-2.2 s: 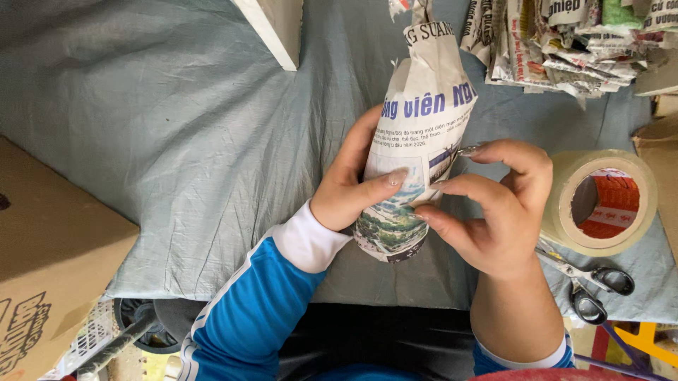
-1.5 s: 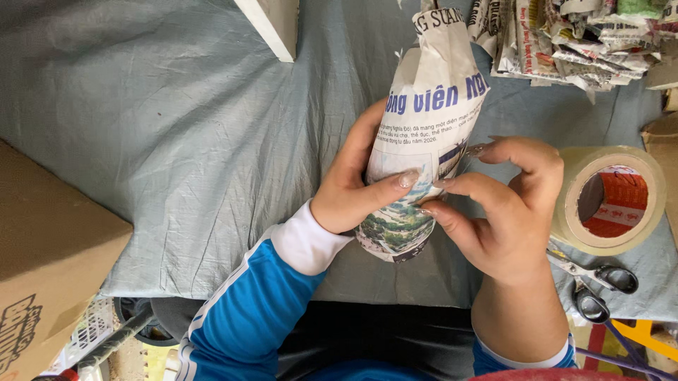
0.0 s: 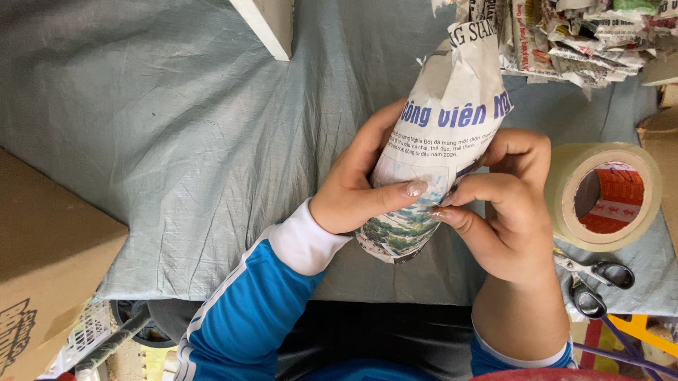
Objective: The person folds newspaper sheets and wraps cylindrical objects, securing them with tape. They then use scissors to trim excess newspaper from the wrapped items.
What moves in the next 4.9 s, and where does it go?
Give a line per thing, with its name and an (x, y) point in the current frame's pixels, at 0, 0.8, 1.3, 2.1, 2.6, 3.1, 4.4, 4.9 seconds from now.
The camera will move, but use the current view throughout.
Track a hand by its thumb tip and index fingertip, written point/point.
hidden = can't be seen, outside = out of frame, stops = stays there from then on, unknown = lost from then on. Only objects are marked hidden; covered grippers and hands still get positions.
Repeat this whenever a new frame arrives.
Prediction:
printed newspaper sheet: (434, 146) (415, 132) (415, 134) (418, 146) (418, 148) (421, 146) (419, 152) (417, 155)
left hand: (417, 192)/(411, 109) (416, 173)/(387, 97) (415, 176)/(390, 99) (418, 175)/(399, 100) (416, 171)/(405, 101) (423, 171)/(402, 100) (403, 157)/(407, 109) (399, 152)/(407, 112)
right hand: (433, 211)/(456, 195) (419, 192)/(448, 173) (417, 193)/(444, 176) (436, 183)/(452, 175) (428, 182)/(455, 160) (437, 173)/(459, 170) (443, 184)/(457, 178) (454, 185)/(463, 178)

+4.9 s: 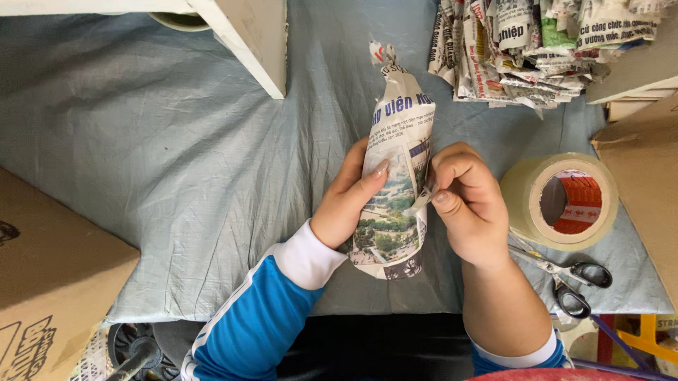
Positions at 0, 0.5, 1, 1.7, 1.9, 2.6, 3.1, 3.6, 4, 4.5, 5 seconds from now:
printed newspaper sheet: (398, 171) (396, 172) (371, 149) (381, 158) (380, 162) (371, 163) (380, 167) stops
left hand: (382, 170)/(388, 137) (378, 168)/(387, 139) (373, 173)/(349, 125) (369, 166)/(358, 122) (361, 164)/(358, 124) (337, 178)/(358, 136) (337, 179)/(368, 144) (350, 185)/(360, 130) (358, 181)/(361, 127) (362, 185)/(360, 126) (354, 186)/(366, 133)
right hand: (431, 194)/(438, 189) (437, 193)/(441, 187) (398, 216)/(434, 183) (425, 190)/(433, 200) (451, 179)/(444, 192) (465, 162)/(478, 135) (523, 210)/(480, 160) (500, 173)/(459, 127) (471, 185)/(446, 142) (452, 158)/(447, 143) (458, 149)/(456, 161)

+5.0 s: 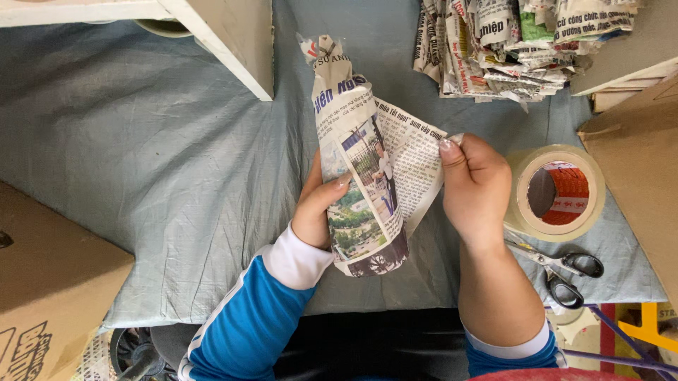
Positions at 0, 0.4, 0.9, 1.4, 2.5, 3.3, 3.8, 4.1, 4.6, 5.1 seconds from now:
printed newspaper sheet: (369, 164) (369, 163) (359, 163) (358, 148) (335, 146) (328, 132) (318, 177) (306, 161) (314, 152) (313, 160)
left hand: (342, 183)/(354, 131) (342, 185)/(353, 131) (330, 169)/(357, 140) (317, 147)/(350, 127) (277, 141)/(314, 112) (283, 147)/(300, 112) (232, 146)/(275, 108) (226, 146)/(264, 103) (261, 144)/(292, 109) (246, 140)/(283, 103)
right hand: (446, 144)/(445, 156) (487, 137)/(439, 136) (413, 180)/(416, 180) (476, 159)/(480, 167) (396, 199)/(401, 186) (401, 183)/(407, 176) (416, 281)/(408, 258) (423, 241)/(381, 199) (390, 208)/(381, 187) (391, 232)/(385, 221)

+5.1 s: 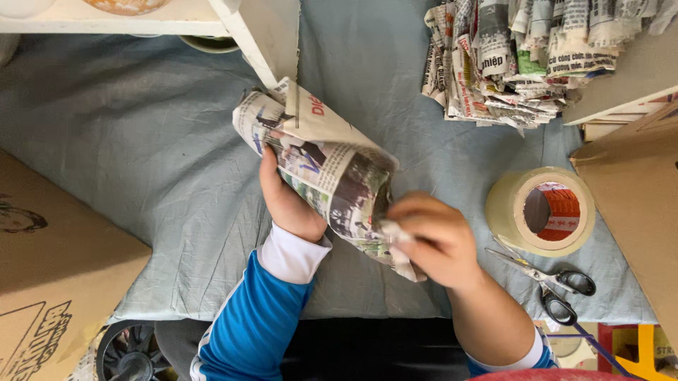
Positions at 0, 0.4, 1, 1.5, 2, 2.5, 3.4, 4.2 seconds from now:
printed newspaper sheet: (326, 171) (333, 194) (345, 163) (339, 186) (344, 169) (337, 172) (334, 170) (353, 185)
left hand: (266, 150)/(302, 119) (255, 153)/(310, 123) (293, 160)/(321, 136) (253, 159)/(304, 122) (298, 163)/(321, 134) (272, 154)/(304, 126) (258, 159)/(284, 124) (280, 150)/(323, 125)
right hand: (395, 241)/(390, 231) (404, 222)/(376, 216) (395, 210)/(402, 197) (398, 210)/(404, 205) (394, 217)/(403, 203) (396, 238)/(395, 222) (409, 237)/(413, 188) (414, 185)/(405, 169)

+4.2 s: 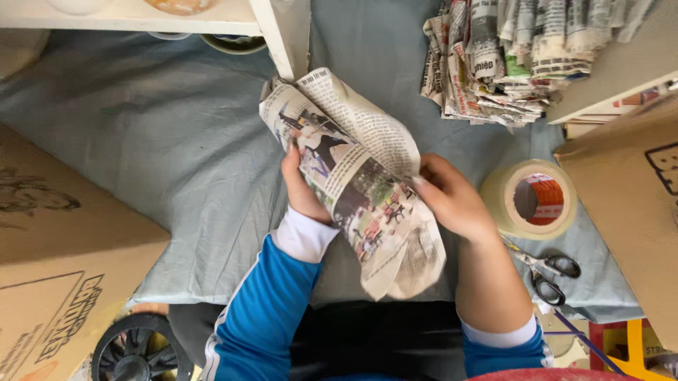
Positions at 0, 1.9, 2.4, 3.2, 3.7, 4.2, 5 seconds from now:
printed newspaper sheet: (358, 178) hidden (486, 152) (475, 175) (422, 156) (453, 181) (395, 214)
tall clear drinking glass: hidden (346, 184) (366, 202) outside outside outside hidden
left hand: (290, 145)/(329, 124) (318, 147)/(360, 121) (321, 160)/(395, 144) (440, 205)/(452, 196) (446, 211)/(450, 205) (432, 215)/(436, 204) (368, 304)/(375, 276)

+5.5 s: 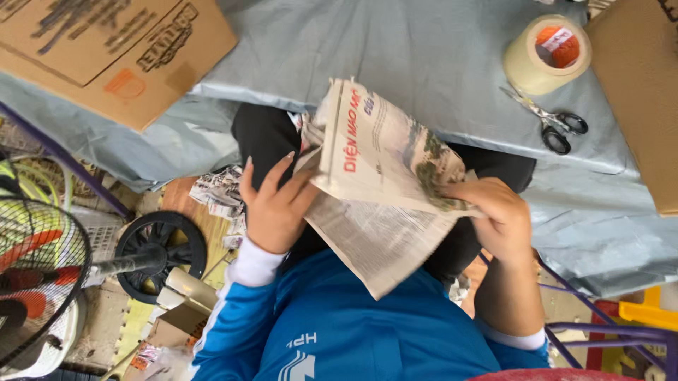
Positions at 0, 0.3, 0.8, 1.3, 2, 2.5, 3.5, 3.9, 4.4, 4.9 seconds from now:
printed newspaper sheet: (376, 180) (361, 170) (388, 165) (379, 179) (418, 144) (414, 148) (430, 189) (426, 196) (420, 202) (415, 211)
left hand: (310, 197)/(321, 180) (276, 204)/(267, 192) (290, 239)/(292, 221) (277, 210)/(277, 207) (393, 229)/(396, 189) (381, 226)/(387, 209) (466, 293)/(474, 262) (462, 293)/(467, 259) (456, 293)/(464, 260) (450, 310)/(473, 251)
right hand: (470, 201)/(455, 188) (471, 189)/(467, 182) (473, 164)/(471, 161) (474, 168)/(475, 162) (401, 223)/(423, 193) (426, 219)/(426, 193) (531, 286)/(539, 279) (547, 289)/(549, 280) (562, 294)/(560, 285) (507, 321)/(529, 322)

